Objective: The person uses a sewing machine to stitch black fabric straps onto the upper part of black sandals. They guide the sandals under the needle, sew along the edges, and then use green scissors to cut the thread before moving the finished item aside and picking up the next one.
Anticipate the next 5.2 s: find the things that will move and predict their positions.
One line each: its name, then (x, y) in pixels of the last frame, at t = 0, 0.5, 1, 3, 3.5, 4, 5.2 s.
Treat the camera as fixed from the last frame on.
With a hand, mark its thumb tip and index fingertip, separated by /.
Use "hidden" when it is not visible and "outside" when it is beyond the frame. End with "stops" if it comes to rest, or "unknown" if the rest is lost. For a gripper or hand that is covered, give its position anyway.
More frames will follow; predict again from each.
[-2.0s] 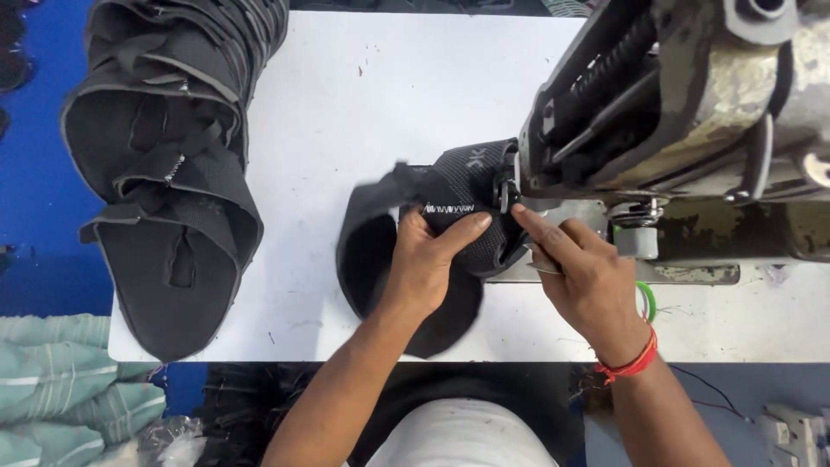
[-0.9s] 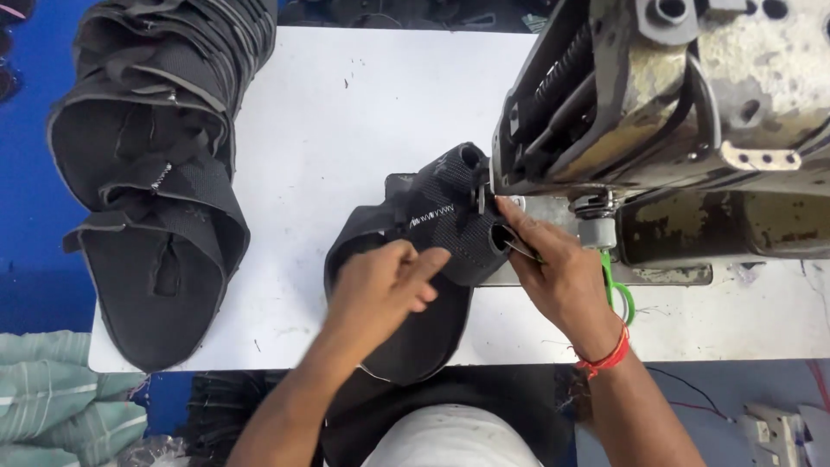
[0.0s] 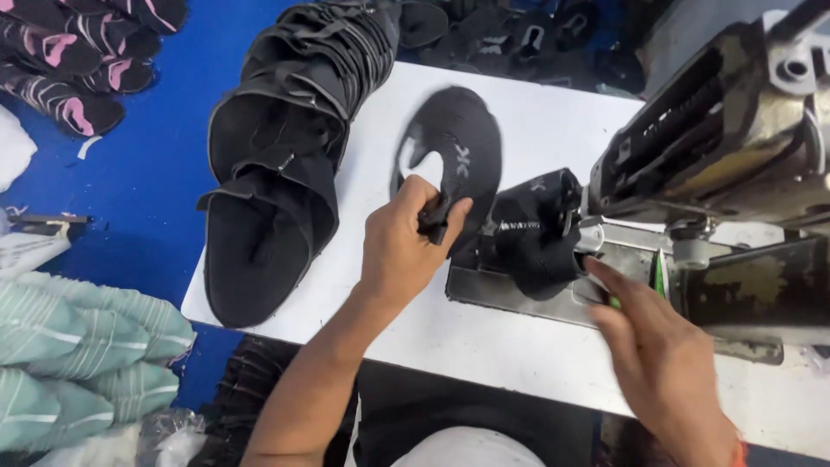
black fabric shoe upper: (534, 233) (534, 233) (531, 232) (558, 180) (557, 283) (526, 309) (536, 297)
small green-handled thread snips: (599, 296) (568, 311) (541, 324) hidden hidden hidden (589, 343)
left hand: (466, 206)/(432, 209) (442, 223)/(405, 239) (506, 191)/(507, 205) (560, 178)/(544, 141) (558, 235)/(565, 194) (547, 300)/(531, 291) (535, 281)/(519, 287)
right hand: (593, 300)/(598, 253) (492, 257)/(524, 259) (513, 324)/(536, 287) unknown

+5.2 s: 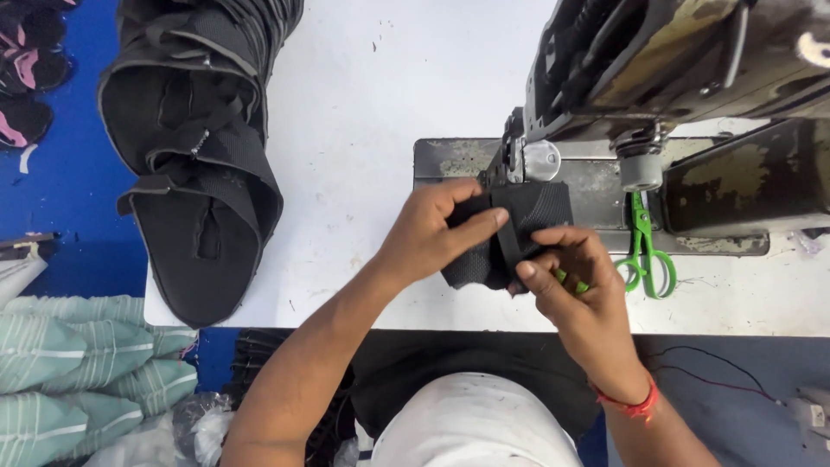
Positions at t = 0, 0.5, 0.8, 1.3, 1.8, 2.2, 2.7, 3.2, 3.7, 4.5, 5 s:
black fabric shoe upper: (506, 236) (500, 234) (502, 233) (503, 242) (506, 217) (511, 197) (500, 202) (503, 185) (491, 179) (489, 171) (493, 170)
small green-handled thread snips: (568, 275) (571, 270) (569, 267) (587, 213) (592, 186) (597, 168) (591, 174) (592, 161) (535, 260) (522, 264) (568, 253)
left hand: (502, 220)/(488, 228) (495, 213)/(479, 225) (497, 213)/(482, 226) (500, 215)/(489, 224) (505, 187)/(504, 199) (507, 170)/(498, 185) (502, 183)/(495, 187) (501, 177)/(492, 158) (485, 227)/(466, 165) (492, 210)/(473, 154) (499, 209)/(473, 156)
right hand: (528, 272)/(540, 240) (527, 273)/(535, 239) (525, 271)/(531, 240) (533, 219)/(553, 196) (543, 193)/(557, 179) (541, 170)/(541, 160) (544, 189)/(545, 171) (545, 172)/(544, 153) (515, 232)/(502, 204) (507, 237)/(506, 208) (532, 228)/(528, 202)

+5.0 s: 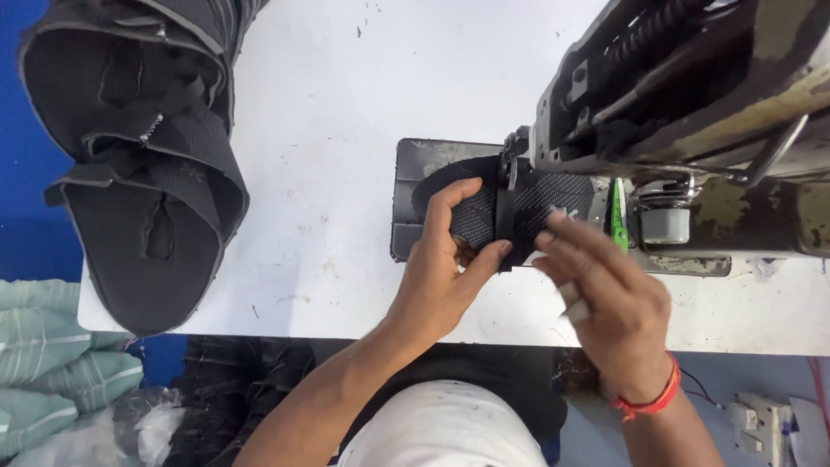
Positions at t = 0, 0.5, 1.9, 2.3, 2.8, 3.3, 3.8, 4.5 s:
black fabric shoe upper: (506, 210) (494, 195) (510, 213) (510, 201) (503, 203) (498, 214) (505, 211) (486, 203)
small green-handled thread snips: (573, 304) (584, 253) hidden hidden (561, 230) (561, 240) (580, 243) (561, 294)
left hand: (502, 246)/(477, 184) (503, 221)/(475, 163) (492, 155)/(481, 125) (512, 198)/(500, 158) (511, 200)/(502, 168) (509, 205)/(506, 173) (487, 163)/(491, 159) (494, 245)/(487, 252)
right hand: (535, 269)/(536, 244) (543, 221)/(551, 196) (585, 206)/(564, 217) (667, 201)/(652, 173) (565, 235)/(554, 181) (560, 239)/(556, 181) (582, 239)/(577, 196) (525, 261)/(539, 229)

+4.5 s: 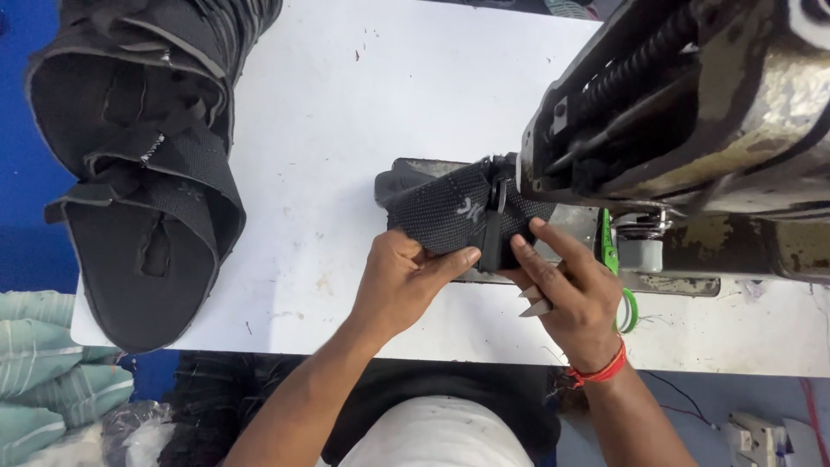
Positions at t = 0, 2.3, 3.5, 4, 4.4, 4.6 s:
black fabric shoe upper: (467, 214) (457, 147) stops
black fabric shoe upper: (153, 250) (171, 249) (422, 264) (442, 373) (495, 368) (523, 319)
small green-handled thread snips: (538, 301) hidden hidden hidden (625, 327) (617, 290)
left hand: (472, 254)/(466, 261) (180, 203)/(164, 196) (455, 308)/(441, 285) (424, 398)/(421, 362) (526, 363)/(503, 321) (536, 344)/(501, 304)

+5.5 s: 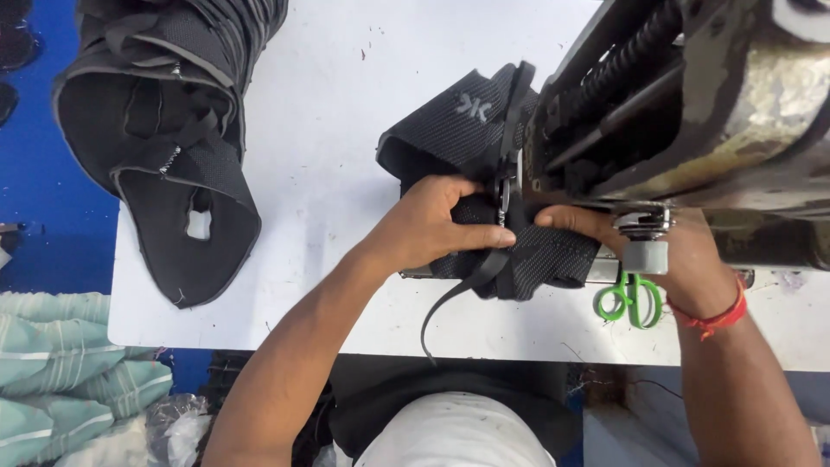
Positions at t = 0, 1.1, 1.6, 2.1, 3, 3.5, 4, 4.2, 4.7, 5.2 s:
black fabric shoe upper: (454, 134) (454, 134) (454, 134) (454, 134) (454, 134) (454, 134) (454, 134) (454, 134) (454, 134) (406, 290)
black fabric shoe upper: (512, 246) (497, 264) (483, 267) (474, 259) (490, 251) (480, 231) (478, 245) (483, 238) (508, 208) (475, 213)
small green-handled thread snips: hidden (485, 315) (619, 326) (543, 411) (598, 369) (580, 255) (579, 227) (575, 234) (564, 253) (553, 271)
left hand: (509, 243)/(493, 226) (401, 259)/(388, 215) (496, 282)/(478, 218) (492, 293)/(479, 220) (502, 287)/(477, 216) (499, 249)/(475, 187) (499, 230)/(486, 181) (501, 230)/(489, 183) (489, 179)/(472, 196) (492, 226)/(494, 224)
right hand: (567, 234)/(552, 213) (486, 294)/(478, 257) (552, 282)/(560, 273) (514, 347)/(515, 324) (537, 316)/(548, 285) (545, 228)/(553, 212) (559, 215)/(565, 202) (588, 225)/(587, 231) (571, 196)/(573, 194) (542, 255)/(527, 210)

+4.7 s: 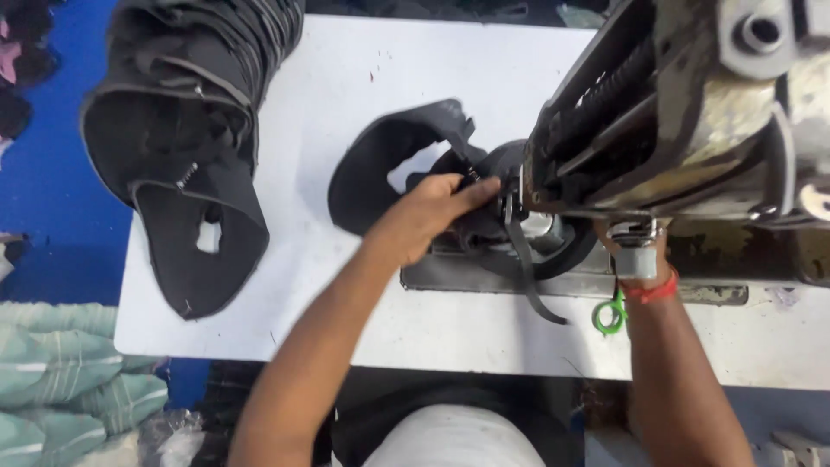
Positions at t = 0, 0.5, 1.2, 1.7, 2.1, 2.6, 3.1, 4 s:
black fabric shoe upper: (396, 158) (415, 289) (398, 281) (408, 313) (327, 287) (284, 294) (340, 161) hidden
black fabric shoe upper: (512, 214) (482, 217) (479, 224) (474, 263) (459, 259) (459, 259) (459, 259) (466, 243)
small green-handled thread snips: (565, 259) (554, 277) (550, 271) (555, 275) (494, 285) (481, 311) (468, 333) (526, 305)
left hand: (493, 188)/(476, 205) (496, 232)/(498, 231) (472, 257)/(454, 259) (416, 212)/(400, 226) (384, 266)/(349, 256) (389, 281)/(359, 274) (351, 221)/(297, 184) (463, 273)/(462, 237)
right hand: (571, 208)/(572, 206) (544, 262)/(529, 218) (543, 263)/(533, 210) (547, 278)/(535, 228) (473, 303)/(509, 261) (435, 264)/(473, 265) (440, 349)/(472, 314) (520, 294)/(521, 252)

